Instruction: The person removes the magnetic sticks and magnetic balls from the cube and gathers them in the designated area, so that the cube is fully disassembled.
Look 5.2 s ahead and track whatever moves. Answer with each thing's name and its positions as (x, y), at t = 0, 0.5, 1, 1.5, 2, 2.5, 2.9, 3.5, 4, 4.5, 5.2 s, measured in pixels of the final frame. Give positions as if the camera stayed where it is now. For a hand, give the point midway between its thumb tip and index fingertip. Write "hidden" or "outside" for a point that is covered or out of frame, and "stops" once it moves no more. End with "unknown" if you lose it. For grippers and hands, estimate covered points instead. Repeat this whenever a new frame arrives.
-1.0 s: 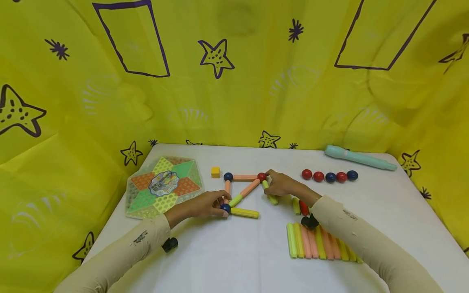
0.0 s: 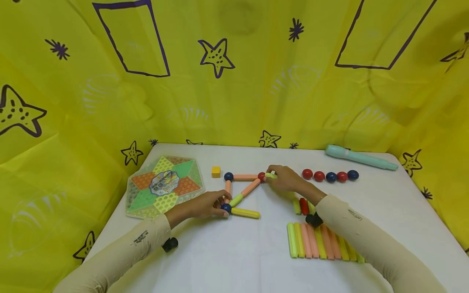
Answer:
long light green magnetic stick: (272, 177) (296, 182) (369, 219) (386, 240) (385, 242) (382, 238) (382, 238) (382, 238) (382, 238) (382, 238) hidden
right hand: (270, 178) (296, 185) (360, 209) (382, 228) (382, 225) (349, 199) (284, 180) (262, 181) (263, 182) (265, 184) (263, 186)

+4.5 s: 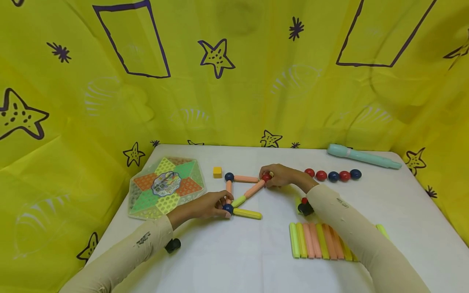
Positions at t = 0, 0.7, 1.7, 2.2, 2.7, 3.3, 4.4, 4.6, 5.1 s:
red magnetic ball: (267, 177) (268, 179) (271, 181) (272, 181) (275, 176) (294, 160) (298, 171) stops
right hand: (267, 184) (265, 186) (267, 189) (267, 192) (272, 179) (294, 162) (301, 162) (299, 157) (260, 190)

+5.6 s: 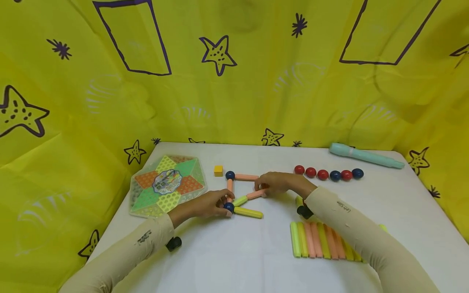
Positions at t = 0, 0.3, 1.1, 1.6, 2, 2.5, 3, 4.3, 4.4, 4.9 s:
long pink magnetic stick: (256, 194) (260, 194) (292, 190) (358, 213) (376, 226) (401, 246) (394, 244) stops
right hand: (263, 196) (264, 196) (293, 188) (354, 205) unknown

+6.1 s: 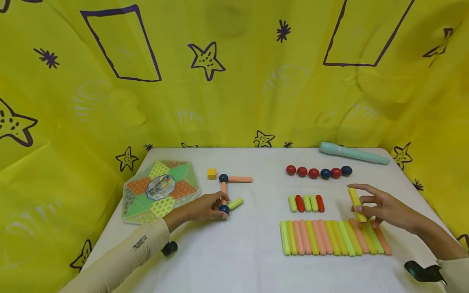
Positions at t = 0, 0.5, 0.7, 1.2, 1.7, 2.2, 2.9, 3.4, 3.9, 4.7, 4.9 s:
long yellow magnetic stick: (358, 205) (390, 227) (389, 234) (387, 236) (379, 235) stops
long pink magnetic stick: (240, 179) (240, 179) (240, 179) (240, 179) (240, 179) (240, 179) (236, 178) (236, 178) (234, 177) (262, 172) (282, 172)
right hand: (356, 196) (384, 218) (383, 223) (380, 223) (343, 194) (258, 171) (235, 180) (234, 180) (231, 180) (262, 175) (279, 173)

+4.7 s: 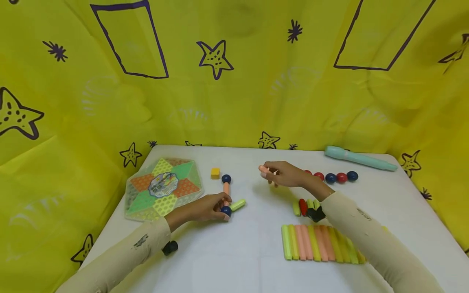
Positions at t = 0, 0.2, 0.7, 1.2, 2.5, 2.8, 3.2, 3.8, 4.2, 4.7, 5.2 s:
long pink magnetic stick: (267, 174) (288, 175) (345, 197) (403, 228) hidden (395, 242) stops
short light green magnetic stick: (238, 204) (238, 204) (238, 204) (238, 204) (238, 204) (238, 204) (239, 204) (240, 210) (243, 204) (282, 196) (332, 202)
right hand: (267, 177) (285, 176) (341, 191) (394, 219) (325, 202) (272, 199) (243, 207) (241, 215) (245, 209) (284, 197) (333, 203)

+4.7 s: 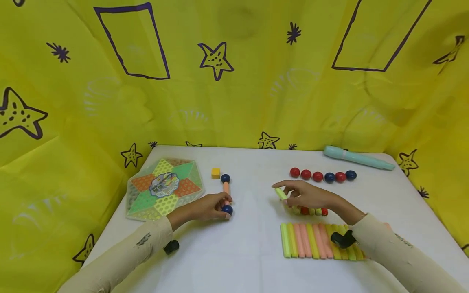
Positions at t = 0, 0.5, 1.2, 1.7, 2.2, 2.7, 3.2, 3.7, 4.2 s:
short light green magnetic stick: (281, 195) (331, 200) (330, 206) stops
dark blue magnetic ball: (225, 178) (225, 178) (225, 178) (225, 178) (225, 178) (230, 178) (246, 171) (281, 164) (284, 169)
right hand: (283, 196) (332, 201) (333, 205) (291, 182) (238, 176) (232, 183) (246, 171) (282, 166) (285, 171)

